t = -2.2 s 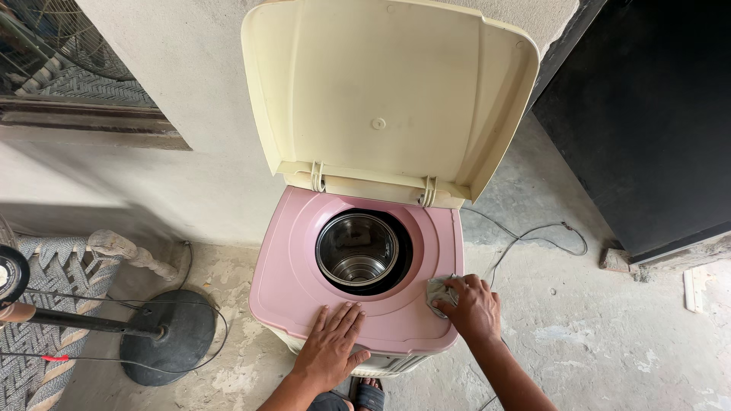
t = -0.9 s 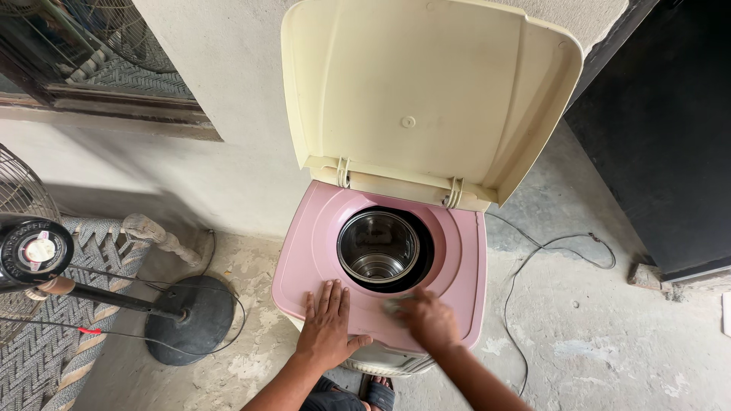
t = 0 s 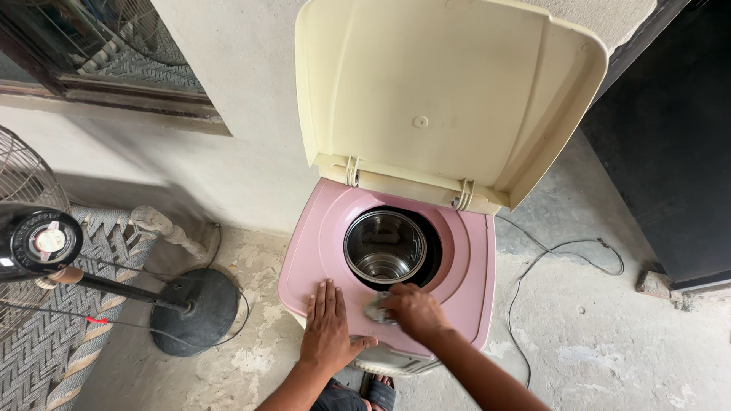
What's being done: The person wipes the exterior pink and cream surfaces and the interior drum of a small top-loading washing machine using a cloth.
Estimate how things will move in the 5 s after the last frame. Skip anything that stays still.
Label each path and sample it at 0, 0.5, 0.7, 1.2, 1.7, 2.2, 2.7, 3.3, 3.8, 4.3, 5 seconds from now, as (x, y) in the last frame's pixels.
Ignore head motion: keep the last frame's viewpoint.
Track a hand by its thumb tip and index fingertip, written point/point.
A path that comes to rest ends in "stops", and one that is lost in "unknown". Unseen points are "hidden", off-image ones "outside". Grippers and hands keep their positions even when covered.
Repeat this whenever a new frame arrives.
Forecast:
gray cleaning cloth: (378, 309) (371, 303) (348, 288) (419, 315) (380, 309) (322, 264) (333, 291) (312, 292) (310, 279) (317, 278) (416, 321)
left hand: (378, 341)/(333, 288) (377, 339)/(331, 292) (376, 338)/(329, 291) (373, 339)/(330, 295) (333, 340)/(336, 297) (296, 322)/(315, 294) (283, 314)/(301, 283) (280, 317)/(303, 283) (282, 315)/(304, 284) (289, 311)/(305, 280) (316, 345)/(326, 300)
right hand: (387, 314)/(382, 308) (381, 303)/(370, 301) (354, 292)/(346, 288) (428, 321)/(421, 316) (388, 316)/(384, 307) (332, 273)/(326, 260) (338, 301)/(333, 289) (318, 304)/(318, 292) (311, 285)/(317, 280) (320, 285)/(327, 282) (411, 321)/(421, 321)

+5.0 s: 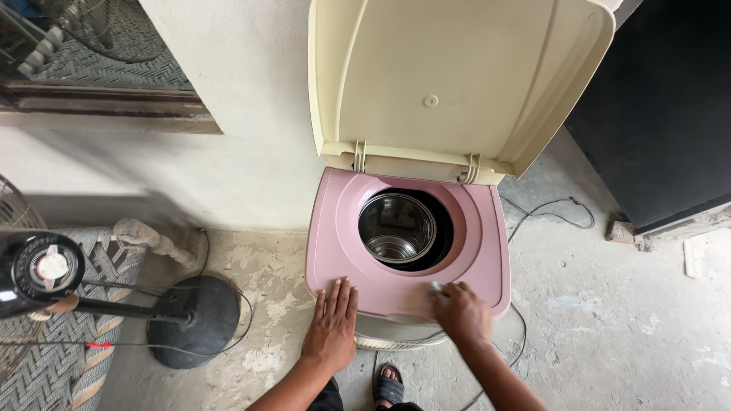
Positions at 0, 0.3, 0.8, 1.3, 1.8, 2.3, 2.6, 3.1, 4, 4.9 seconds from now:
gray cleaning cloth: (439, 293) (384, 297) (479, 295) (357, 296) (393, 303) (331, 287) (354, 292) (324, 271) (330, 190) (325, 224)
left hand: (347, 331)/(350, 287) (349, 331)/(350, 285) (350, 331)/(346, 284) (349, 321)/(335, 273) (390, 348)/(404, 309) (333, 334)/(331, 280) (358, 350)/(364, 298) (339, 307)/(330, 269) (348, 213)/(333, 192) (345, 261)/(324, 224)
right hand: (435, 294)/(443, 293) (385, 304)/(393, 299) (479, 303)/(486, 300) (363, 305)/(365, 291) (414, 306)/(427, 281) (377, 314)/(414, 286) (372, 317)/(410, 285) (339, 309)/(366, 276) (326, 319)/(359, 279) (327, 323)/(362, 278)

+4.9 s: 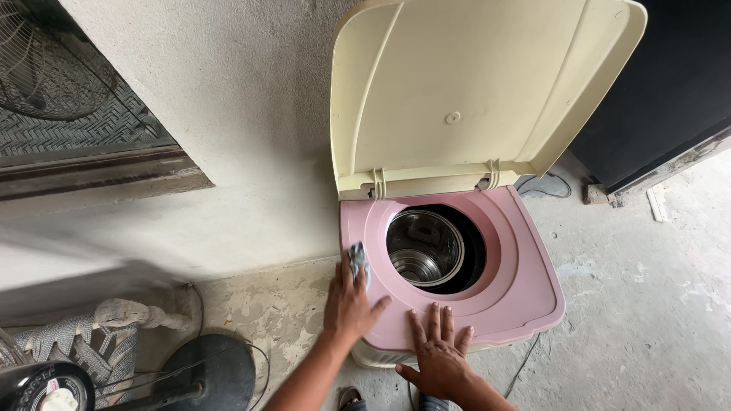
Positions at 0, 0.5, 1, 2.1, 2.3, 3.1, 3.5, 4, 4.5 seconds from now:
gray cleaning cloth: (358, 260) (360, 248) (369, 283) (409, 303) (381, 291) (404, 296) (465, 307) (473, 304) (401, 311)
left hand: (391, 295)/(356, 260) (381, 282)/(360, 249) (386, 323)/(370, 286) (413, 334)/(403, 299) (399, 319)/(381, 290) (423, 325)/(398, 301) (474, 337)/(465, 311) (491, 335)/(465, 308) (422, 333)/(403, 308)
right hand: (396, 370)/(415, 310) (396, 367)/(417, 306) (401, 376)/(414, 305) (469, 379)/(451, 322) (498, 371)/(482, 317) (517, 375)/(493, 318) (523, 354)/(504, 303) stops

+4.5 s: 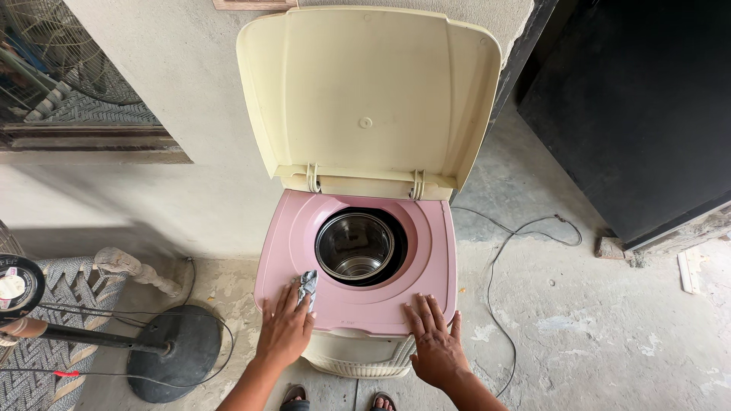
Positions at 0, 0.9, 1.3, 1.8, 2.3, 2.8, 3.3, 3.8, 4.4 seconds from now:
gray cleaning cloth: (307, 288) (395, 293) (428, 282) (440, 276) (429, 280) (406, 292) (398, 295) (411, 284) (393, 279)
left hand: (319, 311)/(312, 287) (364, 332)/(354, 299) (372, 337)/(356, 299) stops
right hand: (414, 357)/(408, 304) (380, 336)/(373, 307) (401, 323)/(411, 286) (414, 318)/(424, 281) (411, 328)/(418, 289) (393, 343)/(396, 303) (379, 349)/(384, 305) (388, 335)/(398, 292) (377, 319)/(382, 284)

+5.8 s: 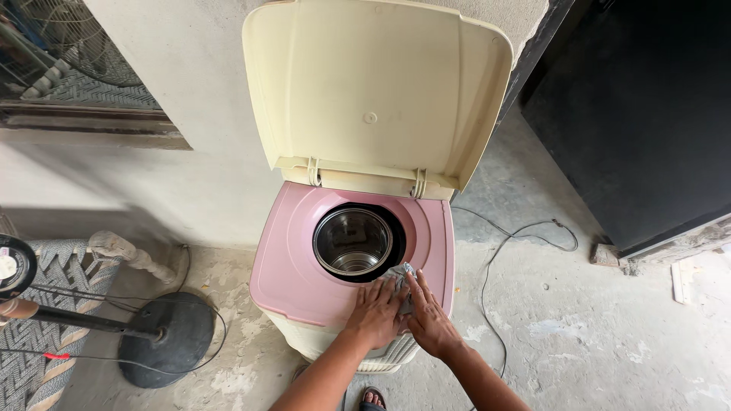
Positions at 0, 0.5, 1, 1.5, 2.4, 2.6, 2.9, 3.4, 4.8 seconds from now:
gray cleaning cloth: (399, 281) (351, 284) (343, 279) (317, 256) (304, 240) (316, 258) (363, 284) (414, 272) (407, 217)
left hand: (403, 314)/(405, 282) (346, 312)/(346, 284) (356, 314)/(357, 275) (319, 292)/(321, 261) (310, 277)/(307, 250) (323, 293)/(317, 266) (359, 308)/(359, 293) (411, 303)/(409, 282) (404, 229)/(403, 213)
right hand: (413, 319)/(411, 272) (386, 315)/(410, 279) (389, 296)/(416, 278) (389, 291)/(418, 275) (388, 289)/(417, 273) (384, 288)/(413, 272) (383, 303)/(410, 276) (402, 315)/(428, 265) (392, 327)/(417, 269)

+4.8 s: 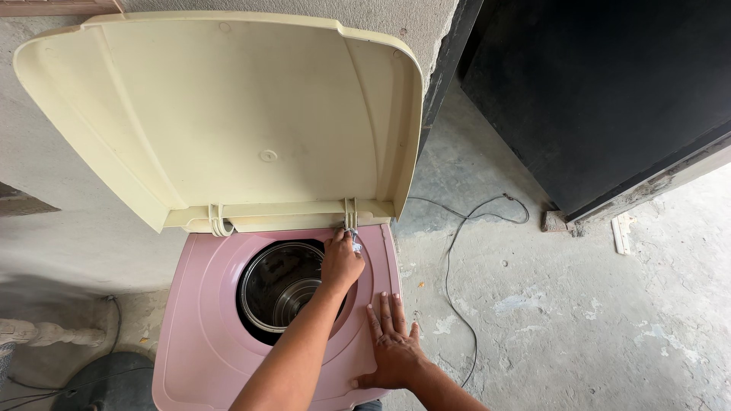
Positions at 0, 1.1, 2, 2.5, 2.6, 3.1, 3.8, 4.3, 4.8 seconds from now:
gray cleaning cloth: (353, 240) (366, 249) (375, 287) (376, 319) (384, 294) (378, 389) (377, 359) (270, 374) (323, 369)
left hand: (352, 255)/(348, 234) (357, 273)/(365, 250) (361, 312)/(377, 291) (351, 330)/(367, 312) (368, 317)/(377, 293) (350, 389)/(369, 397) (379, 410)/(379, 361) outside/(266, 370) outside/(329, 367)
right hand: (352, 390)/(373, 305) (350, 393)/(372, 306) (377, 385)/(404, 296) (390, 397)/(398, 298) (390, 392)/(400, 294) (393, 389)/(399, 297) (393, 341)/(393, 299) (348, 376)/(372, 331) (360, 356)/(368, 321)

